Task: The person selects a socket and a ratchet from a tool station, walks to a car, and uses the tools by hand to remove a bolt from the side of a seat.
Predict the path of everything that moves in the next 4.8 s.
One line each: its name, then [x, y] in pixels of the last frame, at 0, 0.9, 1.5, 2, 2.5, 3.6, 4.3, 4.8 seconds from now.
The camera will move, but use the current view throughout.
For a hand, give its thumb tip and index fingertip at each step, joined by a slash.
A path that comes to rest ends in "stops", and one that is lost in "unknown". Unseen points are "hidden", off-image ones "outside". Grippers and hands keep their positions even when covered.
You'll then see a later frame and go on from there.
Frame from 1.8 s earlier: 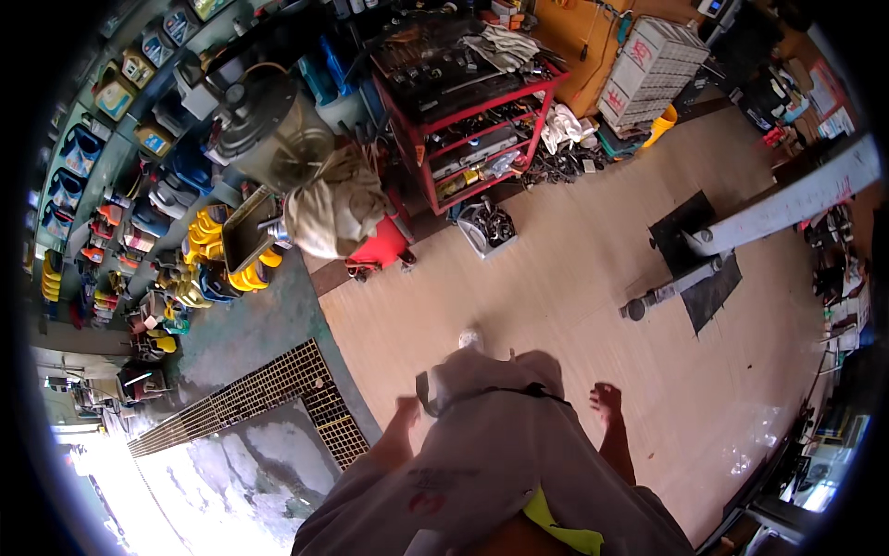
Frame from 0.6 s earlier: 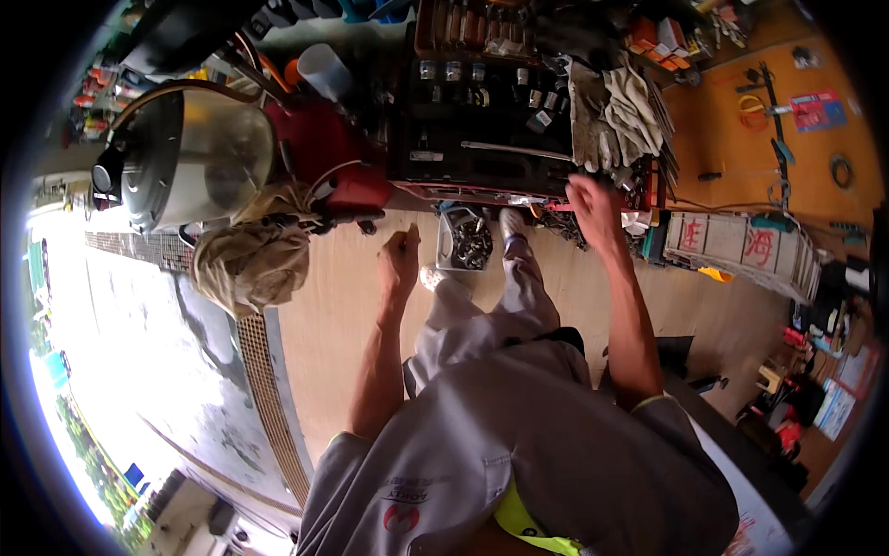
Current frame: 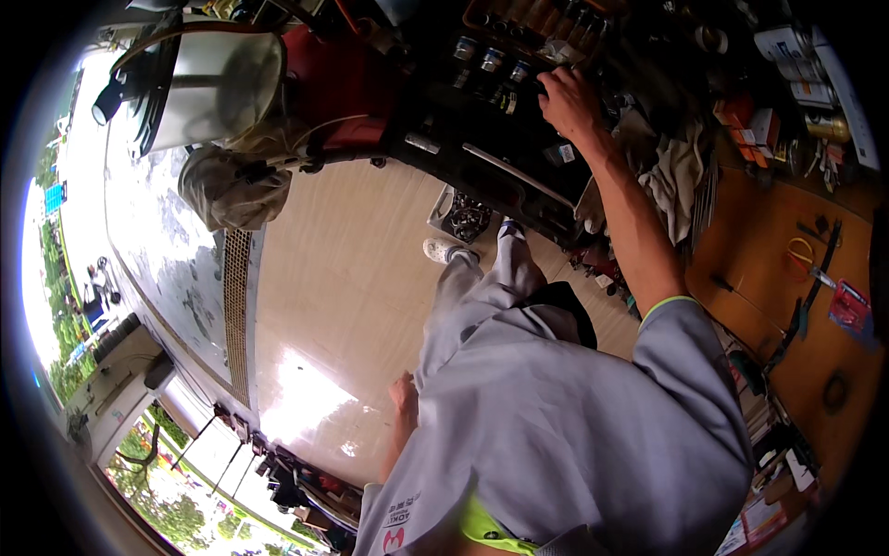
black grooved socket: hidden hidden hidden [476, 131] [455, 283] [381, 315] [363, 325] [356, 329]
left hand: [409, 366]/[411, 371] [390, 357]/[400, 360] [409, 361]/[417, 368] [400, 264]/[417, 266] [432, 284]/[474, 300] [346, 321]/[398, 343] [339, 322]/[387, 341] [346, 322]/[372, 346]
right hand: [542, 94]/[542, 76] [481, 84]/[488, 64] [483, 91]/[478, 65] [486, 135]/[483, 106] [463, 301]/[447, 264] [384, 314]/[386, 267] [357, 328]/[353, 284] [340, 338]/[349, 291]

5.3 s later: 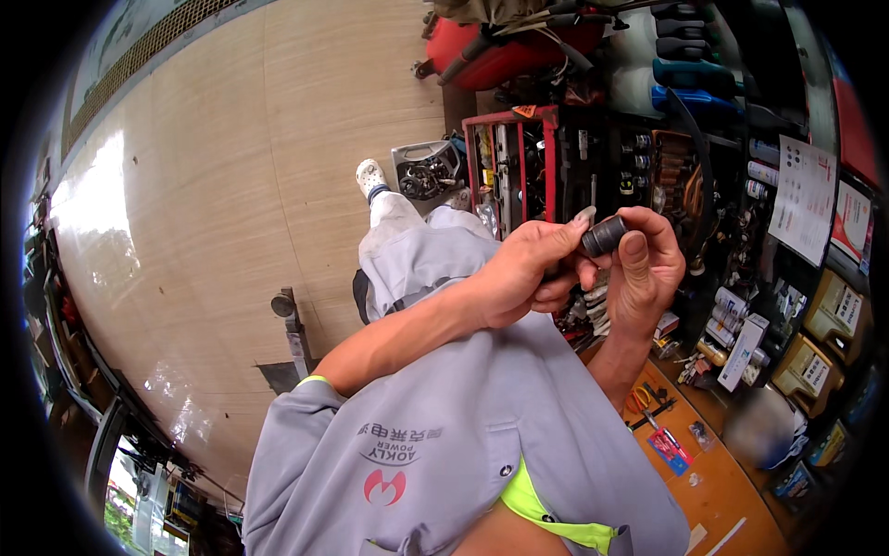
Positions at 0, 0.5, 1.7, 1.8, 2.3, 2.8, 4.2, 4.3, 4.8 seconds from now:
black grooved socket: [603, 236] [597, 231] [599, 273] [586, 285] hidden hidden hidden hidden hidden
dirty white work gloves: [638, 295] [638, 295] [638, 295] [638, 295] [638, 295] [638, 295] [652, 308] stops
left hand: [578, 217]/[595, 263] [569, 215]/[595, 260] [567, 216]/[556, 231] [566, 213]/[557, 214] [622, 214]/[626, 202] [619, 235]/[606, 233] [479, 228]/[474, 232] [481, 231]/[476, 235] [495, 235]/[493, 238]
right hand: [633, 241]/[624, 213] [628, 237]/[620, 203] [612, 268]/[604, 258] [597, 279]/[590, 272] [586, 275]/[577, 271] [609, 262]/[604, 257] [623, 274]/[629, 272] [621, 262]/[630, 257] [614, 255]/[623, 247]

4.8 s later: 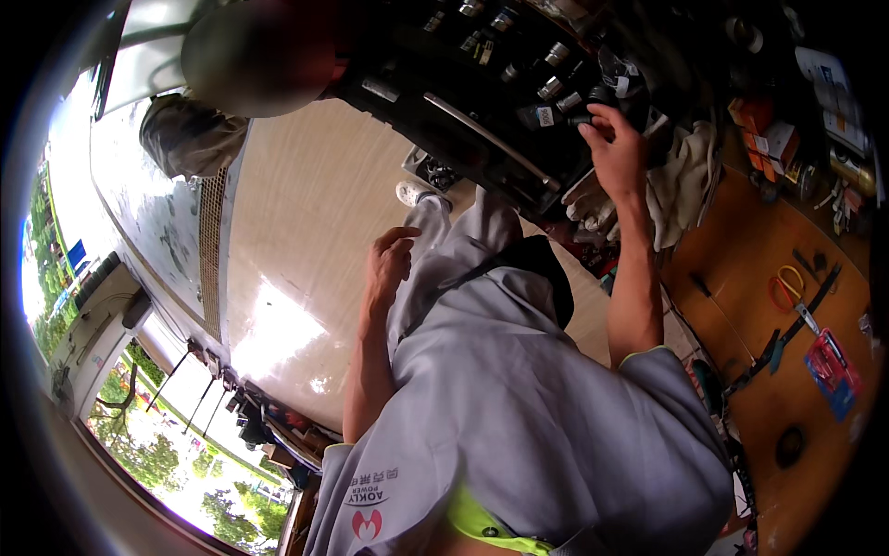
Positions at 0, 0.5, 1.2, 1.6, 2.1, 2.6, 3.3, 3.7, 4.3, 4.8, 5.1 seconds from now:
wide black socket: [582, 120] [552, 190] [426, 276] [410, 295] [400, 293] [435, 265] [614, 133] hidden hidden hidden hidden
dirty white work gloves: [667, 181] [667, 181] [667, 181] [667, 181] [667, 181] [667, 181] [665, 179] [665, 155] [614, 188] stops
left hand: [407, 238]/[420, 234] [493, 198]/[525, 204] [404, 279]/[453, 276] [397, 292]/[445, 269] [380, 289]/[423, 297] [409, 259]/[457, 277] [391, 235]/[401, 250] [385, 291]/[393, 305] [382, 271]/[390, 284] [389, 261]/[396, 274] [381, 234]/[392, 248]
right hand: [583, 127]/[590, 105] [574, 203]/[573, 169] [429, 303]/[409, 223] [400, 326]/[364, 275] [397, 319]/[384, 257] [441, 265]/[425, 230] [599, 123]/[612, 125] [596, 126]/[611, 129] [617, 121]/[620, 98] [617, 116]/[614, 87] [634, 124]/[631, 109]

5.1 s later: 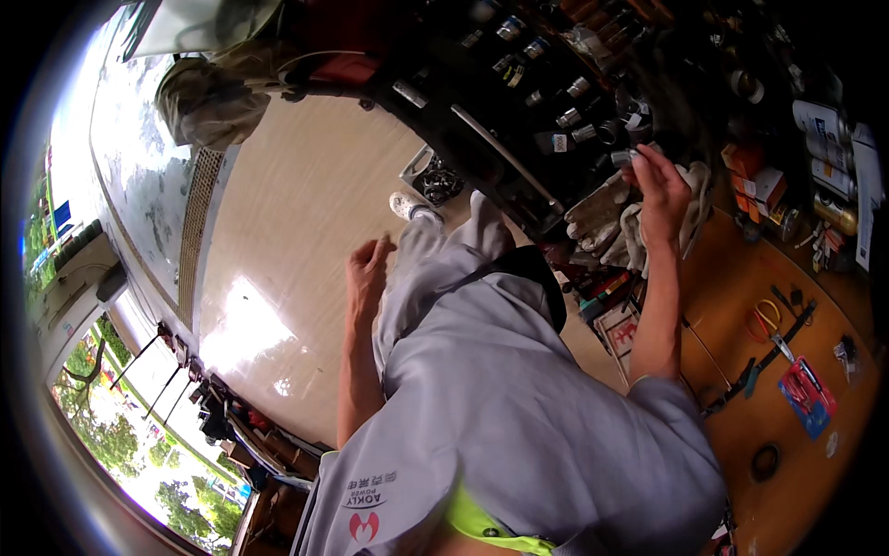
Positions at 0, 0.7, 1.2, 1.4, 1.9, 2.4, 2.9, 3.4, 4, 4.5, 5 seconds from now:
chrome socket: [624, 158] [539, 240] [490, 262] [475, 262] [473, 245] [465, 245] [454, 240] [455, 238] stops
left hand: [386, 236]/[394, 251] [500, 240]/[534, 248] [447, 238]/[479, 275] [432, 233]/[467, 275] [426, 217]/[478, 228] [427, 206]/[478, 221] [412, 194]/[469, 217] [420, 196]/[473, 213] [416, 195]/[476, 221] stops
right hand: [640, 159]/[638, 146] [563, 266]/[575, 210] [503, 293]/[520, 244] [487, 290]/[502, 247] [487, 273]/[504, 237] [467, 277]/[486, 237] [454, 273]/[477, 229] [454, 268]/[471, 236] [459, 266]/[473, 240] [466, 266]/[482, 240] [477, 262]/[475, 251]

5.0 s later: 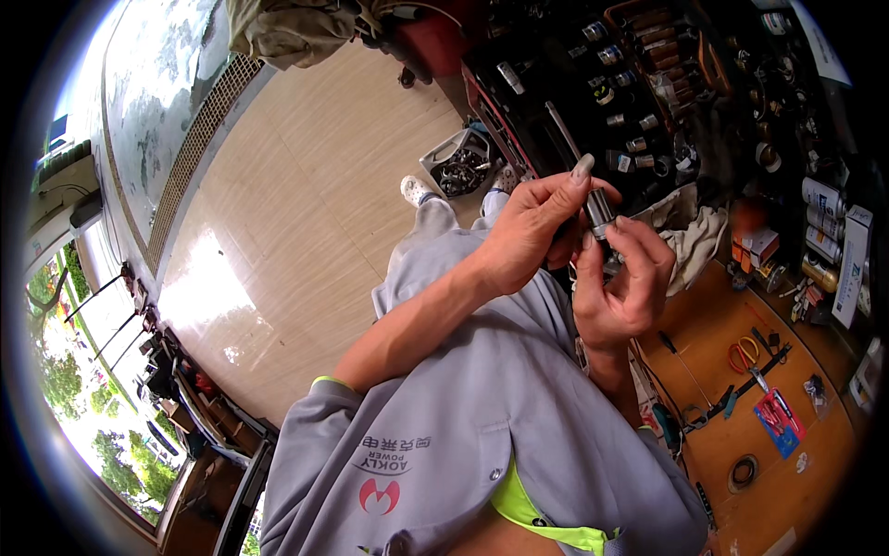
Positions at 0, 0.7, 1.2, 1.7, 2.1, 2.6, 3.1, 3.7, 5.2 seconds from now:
chrome socket: [599, 211] [590, 207] [584, 211] [584, 214] [582, 217] [580, 219] [576, 220] [566, 225] [566, 237]
left hand: [575, 163]/[610, 202] [562, 157]/[604, 188] [556, 163]/[597, 199] [562, 170]/[596, 200] [560, 174]/[596, 202] [559, 176]/[597, 206] [557, 176]/[593, 206] [550, 173]/[584, 219] [547, 204]/[577, 234]
right hand: [597, 238]/[616, 225] [587, 237]/[610, 215] [579, 243]/[600, 219] [580, 247]/[600, 220] [579, 250]/[598, 220] [570, 252]/[599, 218] [559, 249]/[594, 215] [545, 247]/[587, 193] [551, 251]/[582, 209]

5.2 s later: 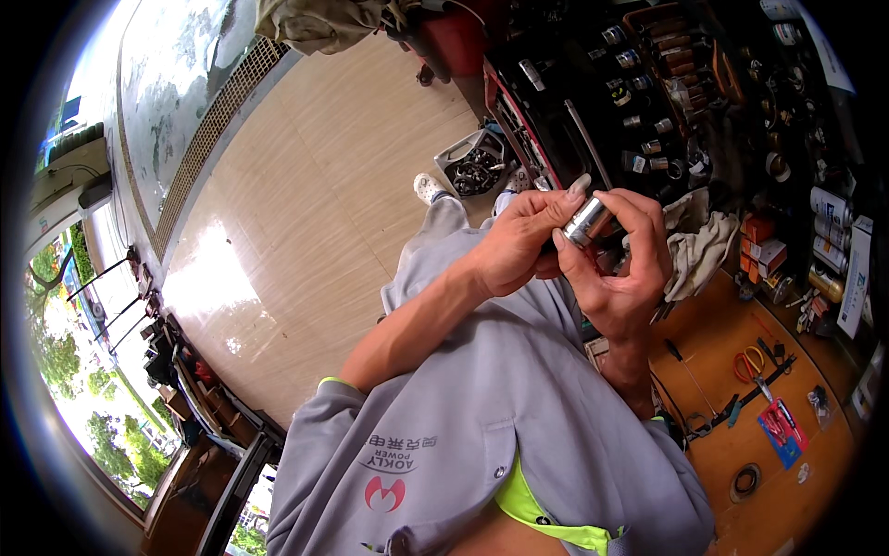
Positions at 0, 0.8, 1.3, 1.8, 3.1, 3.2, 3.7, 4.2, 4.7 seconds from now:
chrome socket: [586, 222] [588, 221] [637, 236] [618, 248] [581, 259] [579, 253] hidden hidden hidden
small black socket: hidden hidden [548, 214] [539, 221] [558, 256] [557, 253] hidden hidden hidden
left hand: [568, 190]/[596, 223] [557, 190]/[599, 214] [475, 130]/[588, 144] [451, 142]/[592, 153] [447, 271]/[595, 167] [444, 267]/[598, 164] [470, 181]/[473, 199] [372, 285]/[373, 289] [365, 308]/[367, 308]
right hand: [571, 236]/[603, 193] [585, 230]/[602, 194] [610, 254]/[650, 206] [594, 263]/[631, 223] [564, 271]/[604, 211] [564, 268]/[604, 208] [609, 210]/[630, 170] [666, 156]/[676, 146] [642, 138]/[652, 121]

